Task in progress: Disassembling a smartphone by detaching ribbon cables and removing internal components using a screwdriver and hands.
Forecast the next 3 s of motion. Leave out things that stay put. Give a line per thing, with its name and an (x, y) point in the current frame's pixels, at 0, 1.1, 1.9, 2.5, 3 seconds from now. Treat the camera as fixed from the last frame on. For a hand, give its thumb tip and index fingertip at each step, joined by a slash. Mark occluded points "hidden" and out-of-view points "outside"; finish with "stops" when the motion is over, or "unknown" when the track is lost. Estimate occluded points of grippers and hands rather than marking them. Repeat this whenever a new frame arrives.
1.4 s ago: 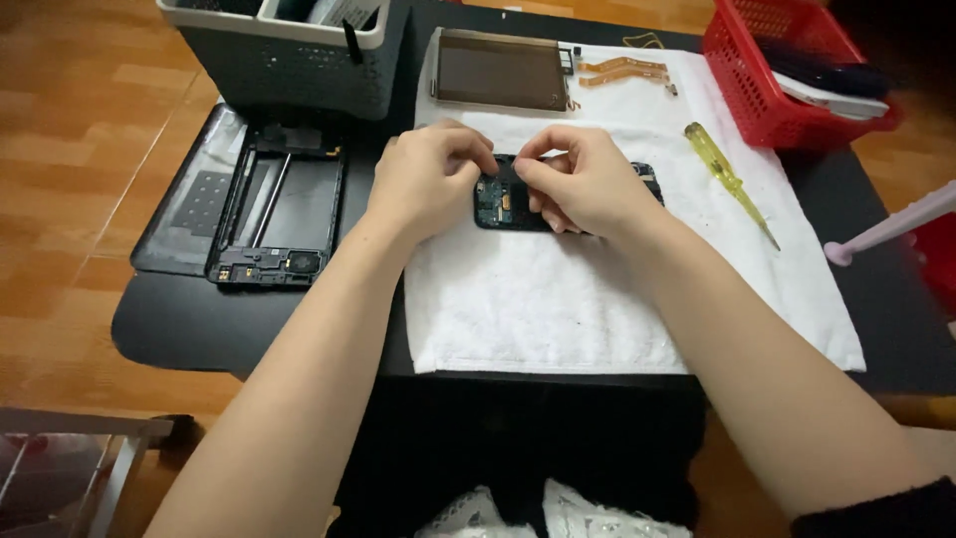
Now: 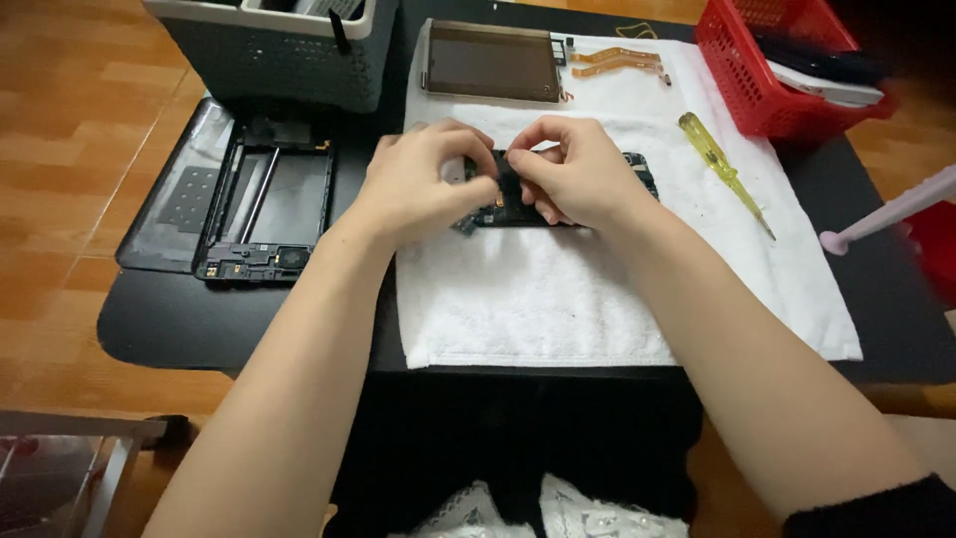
small green circuit board: (469, 199) (443, 184) (440, 110) (454, 109) (455, 110)
left hand: (491, 191)/(495, 180) (436, 202)/(427, 174) (416, 91)/(422, 94) (440, 143)/(449, 119) (447, 145)/(446, 126)

